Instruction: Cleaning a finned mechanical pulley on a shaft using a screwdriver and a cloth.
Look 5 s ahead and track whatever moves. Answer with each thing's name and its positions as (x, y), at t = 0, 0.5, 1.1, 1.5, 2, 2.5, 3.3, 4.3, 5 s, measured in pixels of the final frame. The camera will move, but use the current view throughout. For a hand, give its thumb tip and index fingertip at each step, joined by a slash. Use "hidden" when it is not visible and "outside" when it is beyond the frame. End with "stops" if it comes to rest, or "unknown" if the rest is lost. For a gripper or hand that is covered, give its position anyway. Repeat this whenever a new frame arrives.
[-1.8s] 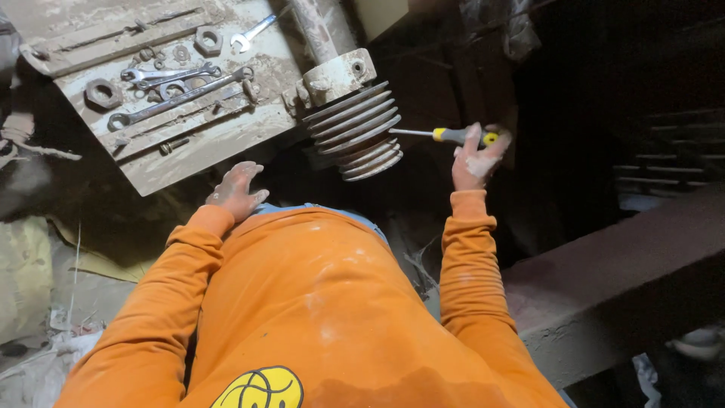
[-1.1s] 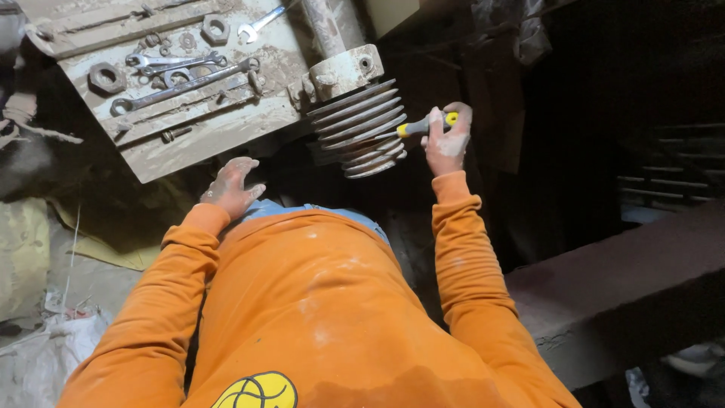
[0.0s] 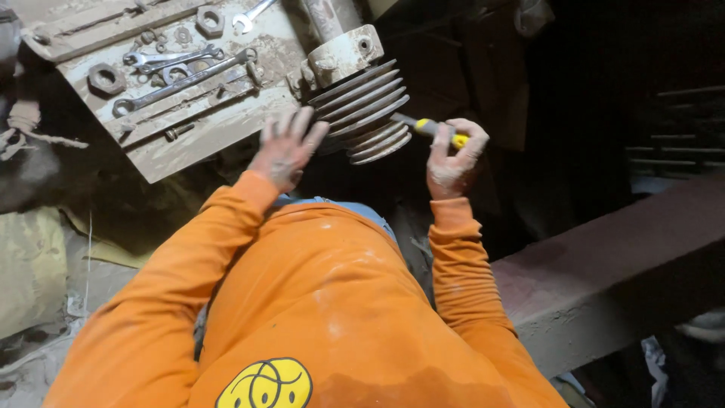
yellow and grey screwdriver: (428, 127) (432, 167) (388, 122) (410, 112) (412, 113) (417, 140) (376, 152) (372, 141) (382, 140)
left hand: (290, 176)/(322, 122) (337, 100)/(386, 96) (315, 115)/(368, 92) (321, 107)/(366, 91) (350, 102)/(391, 82) (326, 121)/(374, 85) (333, 112)/(378, 91) (353, 106)/(392, 85) (346, 104)/(391, 87)
right hand: (439, 127)/(456, 125) (457, 173)/(471, 171) (399, 118)/(414, 111) (411, 116)/(423, 108) (433, 107)/(453, 94) (443, 142)/(455, 134) (393, 154)/(398, 143) (383, 139)/(392, 129) (391, 139)/(402, 128)

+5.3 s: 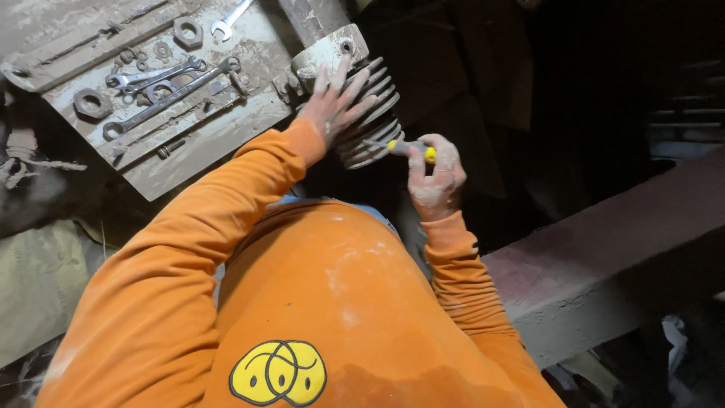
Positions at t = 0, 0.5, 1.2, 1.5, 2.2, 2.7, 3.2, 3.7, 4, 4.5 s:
yellow and grey screwdriver: (398, 147) (409, 145) (416, 135) (401, 126) (394, 128) (378, 143) (378, 139) (348, 153) (404, 131) (362, 133)
left hand: (345, 120)/(377, 96) (354, 112)/(392, 89) (334, 119)/(377, 93) (338, 117)/(379, 92) (338, 125)/(383, 94) (341, 123)/(382, 93) (362, 114)/(383, 85) (319, 110)/(367, 93) (319, 108)/(373, 88) (325, 107)/(377, 85)
right hand: (409, 147)/(421, 138) (429, 141)/(439, 134) (441, 124)/(454, 116) (417, 117)/(422, 107) (413, 113)/(419, 107) (405, 133)/(410, 126) (386, 136)/(392, 129) (362, 151)/(366, 144) (424, 122)/(434, 115) (378, 118)/(383, 111)

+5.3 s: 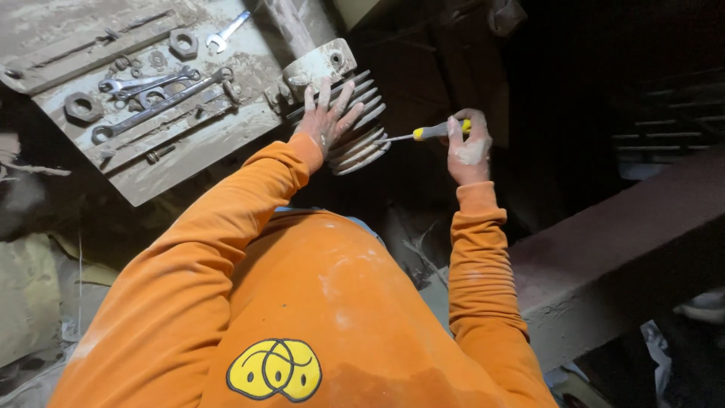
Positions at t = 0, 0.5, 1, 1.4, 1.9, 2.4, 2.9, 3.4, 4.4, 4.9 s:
yellow and grey screwdriver: (425, 133) (405, 139) (395, 140) (416, 144) (437, 127) (415, 135) (401, 151) (397, 153) (426, 129) (411, 130)
left hand: (327, 130)/(363, 100) (321, 133)/(362, 102) (317, 133)/(360, 103) (316, 131)/(359, 102) (317, 130)/(359, 102) (327, 134)/(372, 104) (332, 138)/(373, 103) (332, 145)/(373, 109) (334, 139)/(374, 107) (335, 139)/(376, 107)
right hand: (453, 118)/(458, 115) (428, 123)/(431, 123) (420, 123)/(423, 121) (442, 130)/(445, 130) (464, 115)/(473, 111) (430, 123)/(446, 115) (421, 147)/(439, 138) (415, 149)/(432, 138) (438, 117)/(455, 104) (417, 113)/(435, 102)

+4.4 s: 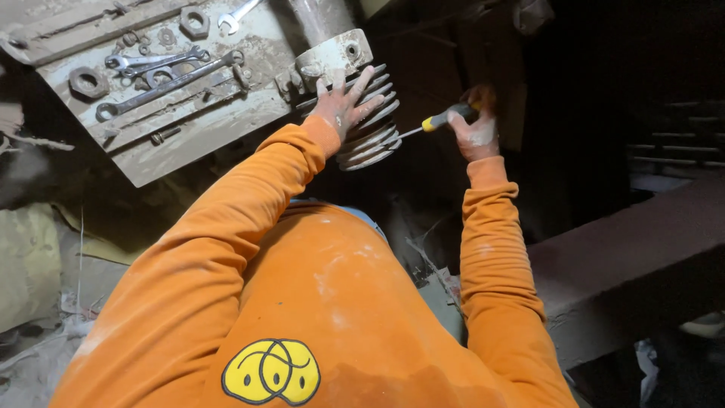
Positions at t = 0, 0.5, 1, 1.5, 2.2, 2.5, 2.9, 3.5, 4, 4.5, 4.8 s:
yellow and grey screwdriver: (434, 121) (419, 121) (405, 121) (418, 134) (390, 148) (420, 143) (408, 141) (404, 150) (408, 156) (410, 162) (390, 168)
left hand: (337, 124)/(382, 93) (338, 124)/(384, 93) (341, 127)/(385, 93) (347, 120)/(385, 92) (358, 118)/(387, 91) (353, 122)/(384, 92) (338, 117)/(381, 92) stops
right hand: (448, 110)/(467, 97) (427, 104)/(447, 94) (415, 101)/(434, 87) (424, 121)/(443, 119) (397, 141)/(414, 146) (434, 130)/(454, 133) (417, 125)/(439, 125) (412, 134)/(439, 135) (425, 158)/(444, 152) (427, 164)/(442, 160) (406, 170)/(424, 166)

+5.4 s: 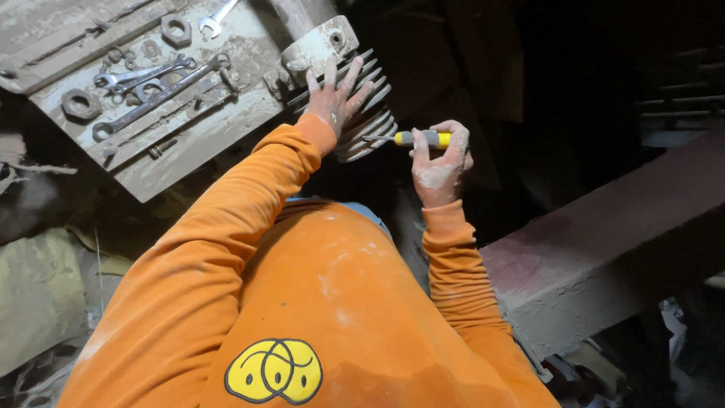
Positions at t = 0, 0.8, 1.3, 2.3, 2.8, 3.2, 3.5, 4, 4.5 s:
yellow and grey screwdriver: (407, 138) (368, 130) (376, 136) (459, 139) (418, 140) (390, 139) (402, 142) (399, 148) (393, 144)
left hand: (332, 118)/(371, 79) (338, 122)/(374, 78) (339, 117)/(374, 81) (353, 108)/(380, 76) (326, 114)/(375, 90) (326, 112)/(374, 89) (325, 110)/(375, 90) (325, 113)/(375, 90) (333, 114)/(376, 89)
right hand: (410, 131)/(430, 128) (363, 115)/(379, 123) (377, 123)/(388, 126) (489, 127)/(502, 138) (444, 130)/(452, 135) (407, 121)/(420, 126) (418, 127)/(432, 137) (413, 130)/(425, 141) (401, 121)/(414, 134)

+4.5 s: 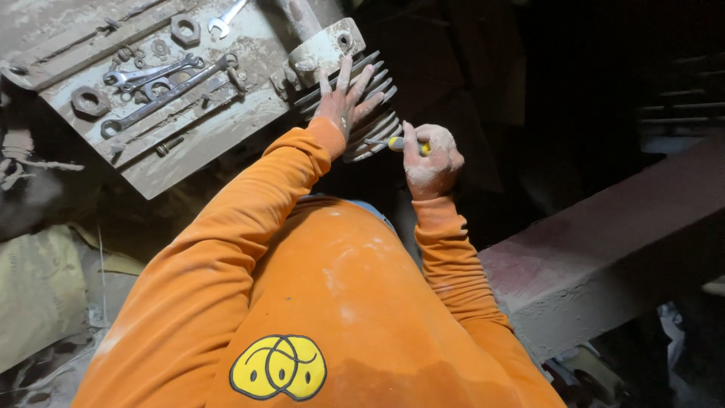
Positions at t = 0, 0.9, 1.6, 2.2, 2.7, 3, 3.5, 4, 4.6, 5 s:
yellow and grey screwdriver: (399, 144) (405, 115) (454, 162) (414, 136) (408, 145) (410, 143) (418, 130) (391, 128) (414, 162) (431, 141)
left hand: (340, 115)/(383, 90) (349, 117)/(389, 91) (401, 136)/(399, 84) (376, 123)/(388, 92) (374, 122)/(386, 92) (374, 123)/(386, 92) (375, 123)/(388, 93) (369, 122)/(382, 91) (374, 113)/(396, 87) (377, 107)/(392, 86)
right hand: (407, 120)/(419, 133) (415, 80)/(429, 90) (482, 160)/(491, 155) (433, 126)/(445, 121) (429, 143)/(436, 133) (434, 138)/(441, 132) (441, 110)/(455, 108) (405, 103)/(418, 107) (436, 156)/(446, 156) (459, 142)/(467, 135)

